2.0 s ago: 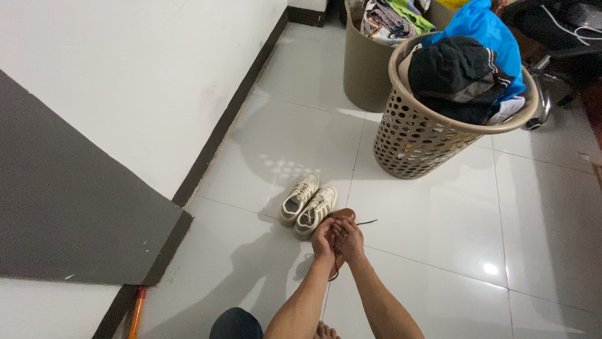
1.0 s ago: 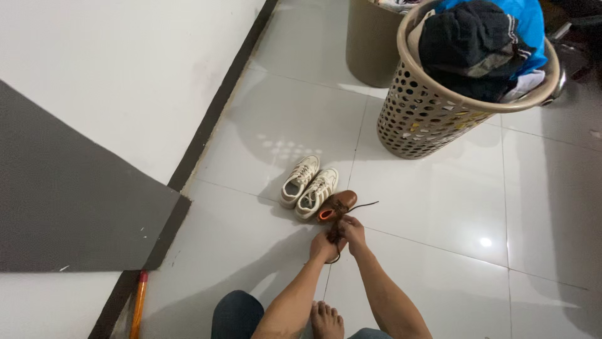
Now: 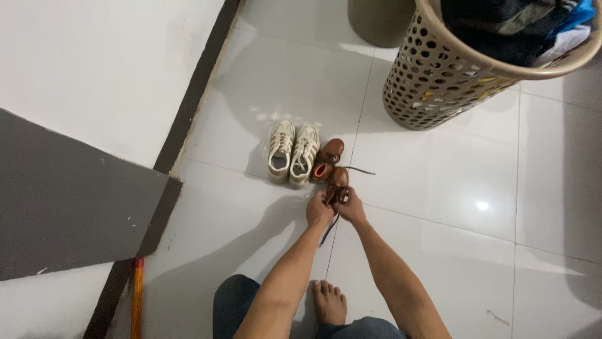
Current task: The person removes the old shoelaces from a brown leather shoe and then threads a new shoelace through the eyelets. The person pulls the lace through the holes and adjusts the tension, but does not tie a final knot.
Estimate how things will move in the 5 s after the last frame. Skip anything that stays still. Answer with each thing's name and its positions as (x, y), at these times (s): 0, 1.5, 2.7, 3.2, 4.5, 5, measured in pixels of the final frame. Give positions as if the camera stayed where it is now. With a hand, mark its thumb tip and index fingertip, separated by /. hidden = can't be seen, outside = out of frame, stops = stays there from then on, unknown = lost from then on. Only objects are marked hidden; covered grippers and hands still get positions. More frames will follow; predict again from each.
brown leather shoe: (338, 187) (335, 199) (336, 144) (306, 87) (249, 52) (251, 57)
dark brown shoelace: (337, 197) (336, 201) (339, 150) (308, 105) (250, 71) (251, 81)
left hand: (328, 203)/(326, 197) (325, 192)/(324, 194) (337, 163)/(306, 131) (303, 134)/(263, 93) (227, 86)/(225, 67) (235, 96)/(230, 79)
right hand: (335, 204)/(348, 187) (338, 207)/(344, 202) (343, 164)/(352, 148) (326, 114)/(327, 102) (330, 85)/(342, 83) (259, 105)/(265, 93)

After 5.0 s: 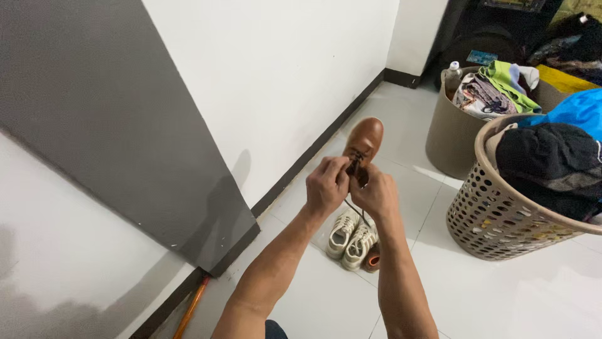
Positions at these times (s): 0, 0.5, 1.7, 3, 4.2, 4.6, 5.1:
brown leather shoe: (361, 148) (352, 159) (362, 152) (375, 135) stops
dark brown shoelace: (357, 161) (360, 166) (369, 161) (370, 149) stops
left hand: (344, 166)/(346, 156) (358, 180)/(354, 171) (365, 170)/(361, 168) (344, 158)/(339, 156) (348, 162)/(342, 163) (346, 162)/(339, 164) (353, 164)/(345, 160)
right hand: (355, 177)/(361, 171) (366, 180)/(369, 184) (376, 176)/(376, 171) (370, 164)/(371, 160) (360, 170)/(362, 165) (370, 175)/(381, 161) (368, 169)/(372, 176)

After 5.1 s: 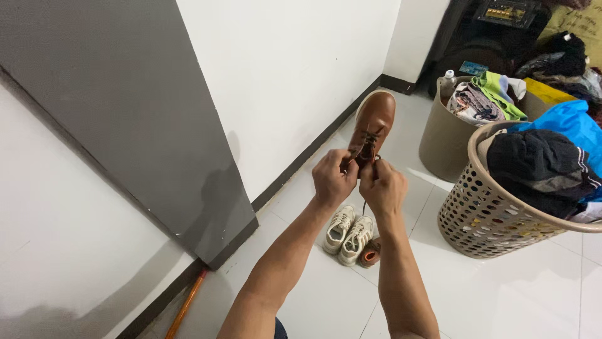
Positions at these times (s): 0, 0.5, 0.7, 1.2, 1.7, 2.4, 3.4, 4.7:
brown leather shoe: (373, 130) (373, 135) (373, 138) (373, 141) (373, 139) (369, 136) (378, 137) (388, 137)
left hand: (355, 157)/(348, 154) (363, 157)/(359, 155) (360, 156)/(361, 144) (346, 126)/(347, 123) (368, 142)/(365, 147) (365, 154)/(365, 151) (364, 153)/(370, 142) (322, 139)/(327, 125)
right hand: (368, 163)/(372, 170) (380, 162)/(383, 171) (379, 164)/(384, 173) (381, 166)/(384, 175) (378, 167)/(382, 174) (377, 164)/(381, 176) (381, 164)/(386, 178) (390, 166)/(394, 175)

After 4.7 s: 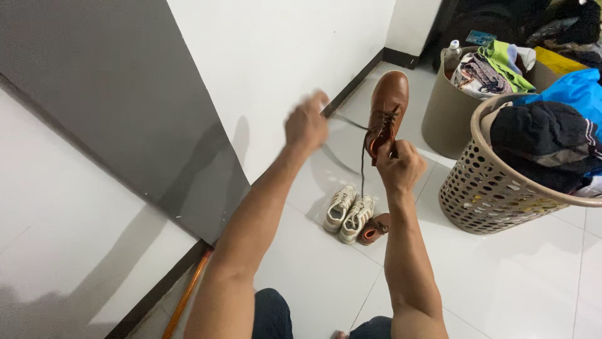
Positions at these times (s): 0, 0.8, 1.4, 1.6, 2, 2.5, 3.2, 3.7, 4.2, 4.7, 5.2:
brown leather shoe: (387, 113) (355, 116) (352, 110) (352, 111) (360, 124) (342, 122) (348, 117) (355, 111) (343, 106) (330, 96) (365, 118)
dark brown shoelace: (378, 123) (360, 124) (326, 178) (325, 183) (371, 132) (342, 181) (359, 123) (364, 149) (359, 136) (344, 121) (366, 130)
left hand: (319, 116)/(323, 102) (367, 139)/(354, 138) (373, 146)/(368, 118) (397, 154)/(378, 90) (436, 162)/(421, 94) (394, 126)/(415, 100) (377, 151)/(405, 116) (344, 154)/(333, 106) (337, 138)/(326, 112) (321, 131)/(311, 112) (349, 155)/(343, 127)
right hand: (389, 143)/(393, 152) (361, 147)/(368, 157) (346, 153)/(358, 145) (344, 154)/(356, 142) (344, 154)/(357, 139) (339, 163)/(349, 145) (358, 135)/(357, 137) (354, 144)/(352, 148) (366, 137)/(363, 151) (440, 144)/(420, 144) (360, 145)/(365, 150)

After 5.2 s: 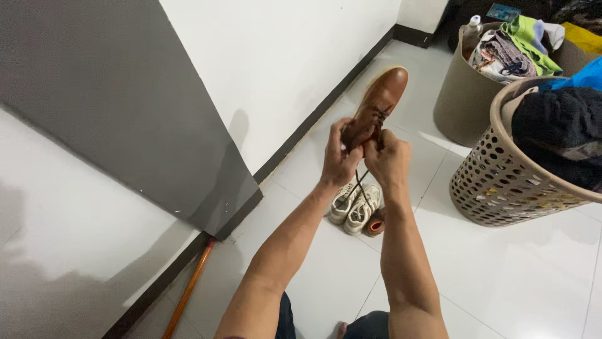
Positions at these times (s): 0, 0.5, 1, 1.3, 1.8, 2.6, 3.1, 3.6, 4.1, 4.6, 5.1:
brown leather shoe: (375, 108) (371, 111) (372, 109) (366, 114) (359, 109) (354, 109) (363, 115) (363, 117) (358, 115) (359, 119) (362, 123)
dark brown shoelace: (376, 121) (363, 122) (368, 121) (365, 122) (361, 121) (355, 127) (363, 129) (362, 133) (358, 129) (359, 132) (362, 137)
left hand: (357, 149)/(350, 118) (345, 128)/(340, 119) (360, 130)/(357, 124) (352, 131)/(351, 131) (343, 157)/(345, 131) (354, 134)/(330, 100) (352, 146)/(342, 107) (355, 149)/(344, 111) (351, 146)/(339, 112) (359, 147)/(341, 114) (366, 151)/(343, 117)
right hand: (370, 137)/(375, 142) (377, 139)/(374, 138) (373, 138)/(376, 145) (372, 140)/(375, 146) (359, 138)/(365, 144) (364, 143)/(365, 140) (381, 142)/(373, 139) (366, 155)/(371, 142) (367, 148)/(371, 140) (358, 244)/(349, 223) (390, 141)/(390, 133)

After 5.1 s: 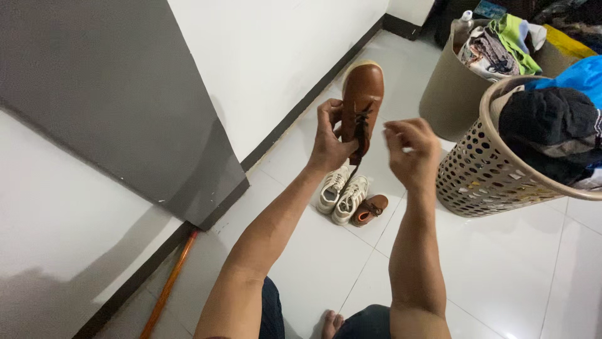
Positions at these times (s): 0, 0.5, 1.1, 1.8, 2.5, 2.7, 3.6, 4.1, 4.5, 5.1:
brown leather shoe: (361, 108) (368, 111) (354, 109) (350, 115) (356, 120) (346, 108) (338, 116) (327, 106) (332, 104) (337, 107)
dark brown shoelace: (361, 122) (369, 124) (356, 126) (355, 130) (363, 138) (357, 131) (357, 137) (354, 128) (362, 132) (365, 129)
left hand: (364, 137)/(342, 102) (370, 137)/(347, 106) (360, 135)/(337, 110) (355, 141)/(330, 114) (359, 141)/(333, 113) (351, 131)/(325, 103) (341, 133)/(315, 106) (335, 126)/(305, 101) (335, 126)/(308, 100) (337, 127)/(311, 100)
right hand: (391, 127)/(391, 119) (375, 126)/(375, 128) (363, 135)/(365, 131) (365, 127)/(359, 128) (383, 139)/(382, 100) (382, 152)/(379, 110) (393, 142)/(391, 107) (399, 131)/(400, 101) (405, 147)/(404, 126) (418, 133)/(422, 101)

